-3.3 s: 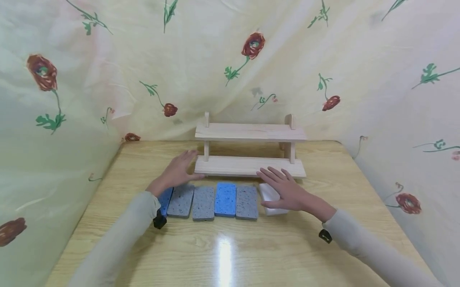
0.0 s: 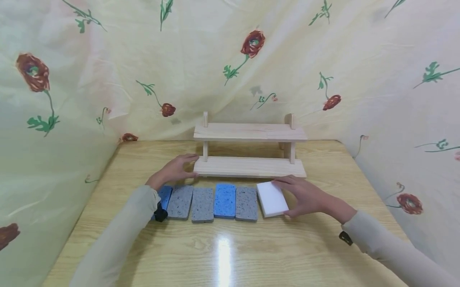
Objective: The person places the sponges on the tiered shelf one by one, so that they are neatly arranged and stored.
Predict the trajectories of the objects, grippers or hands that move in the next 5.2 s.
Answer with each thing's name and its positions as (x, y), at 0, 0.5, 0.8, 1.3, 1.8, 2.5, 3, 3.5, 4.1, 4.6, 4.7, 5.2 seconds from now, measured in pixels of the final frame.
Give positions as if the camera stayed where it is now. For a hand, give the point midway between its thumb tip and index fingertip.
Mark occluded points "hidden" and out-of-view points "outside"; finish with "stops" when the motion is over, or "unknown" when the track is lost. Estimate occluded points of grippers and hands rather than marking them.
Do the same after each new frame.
white sponge: (272, 199) (270, 191) (267, 185) (258, 180) (251, 158) (245, 139) (242, 132) (237, 130) (233, 127) (230, 123) (229, 123) (226, 124)
right hand: (286, 198) (285, 191) (282, 185) (274, 180) (268, 161) (261, 142) (258, 135) (253, 131) (247, 128) (244, 125) (244, 124) (239, 125)

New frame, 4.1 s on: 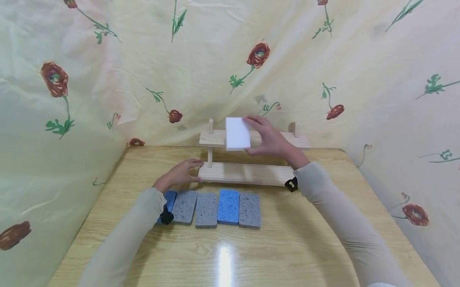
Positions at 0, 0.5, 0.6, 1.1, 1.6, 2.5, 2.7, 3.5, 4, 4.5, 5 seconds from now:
white sponge: (238, 133) (235, 129) (234, 129) (231, 130) (228, 132) (227, 132) stops
right hand: (251, 135) (249, 131) (248, 131) (244, 132) (241, 132) stops

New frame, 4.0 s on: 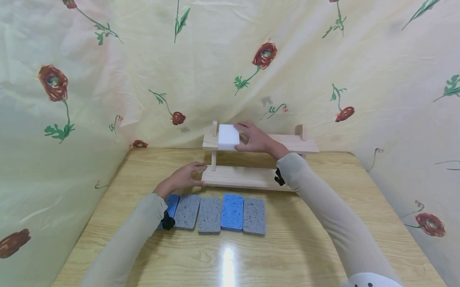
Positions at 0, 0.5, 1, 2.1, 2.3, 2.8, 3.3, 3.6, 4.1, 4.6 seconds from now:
right hand: (242, 136) (242, 136) (245, 138) (257, 172) (258, 179) (259, 200) (261, 208) (262, 211) (264, 214) (265, 216)

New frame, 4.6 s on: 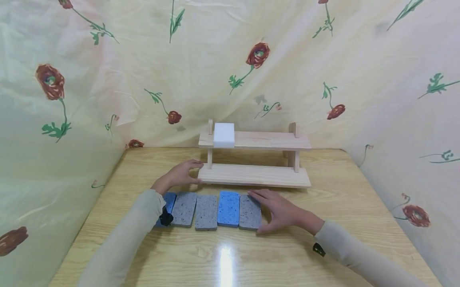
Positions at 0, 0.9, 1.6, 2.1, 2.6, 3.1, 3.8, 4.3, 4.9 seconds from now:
gray speckled sponge: (250, 212) (250, 212) (251, 213) (251, 212) (252, 212) (254, 211) (256, 203) (257, 196) (259, 189)
right hand: (260, 211) (260, 212) (260, 212) (260, 212) (262, 211) (264, 209) (267, 202) (268, 196) (269, 190)

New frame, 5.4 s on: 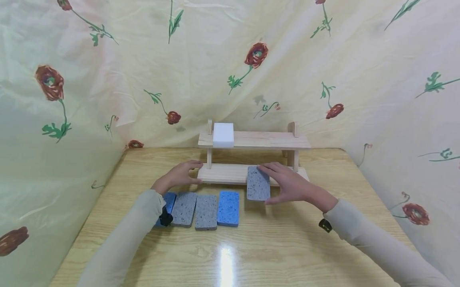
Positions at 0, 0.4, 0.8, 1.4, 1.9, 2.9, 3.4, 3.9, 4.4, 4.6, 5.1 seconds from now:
gray speckled sponge: (258, 183) (257, 181) (257, 176) (259, 171) (260, 165) (259, 155) (258, 149) (259, 141) (259, 137) (258, 135) (256, 133)
right hand: (269, 184) (268, 181) (268, 177) (271, 172) (271, 166) (270, 157) (270, 149) (271, 143) (270, 139) (270, 137) (268, 134)

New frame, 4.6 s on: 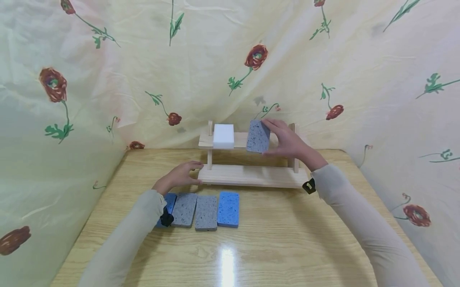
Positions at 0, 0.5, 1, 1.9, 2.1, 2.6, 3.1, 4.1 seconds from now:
right hand: (270, 138) (268, 135) (266, 135) (265, 134) (265, 134) (263, 134) (262, 134) (259, 135)

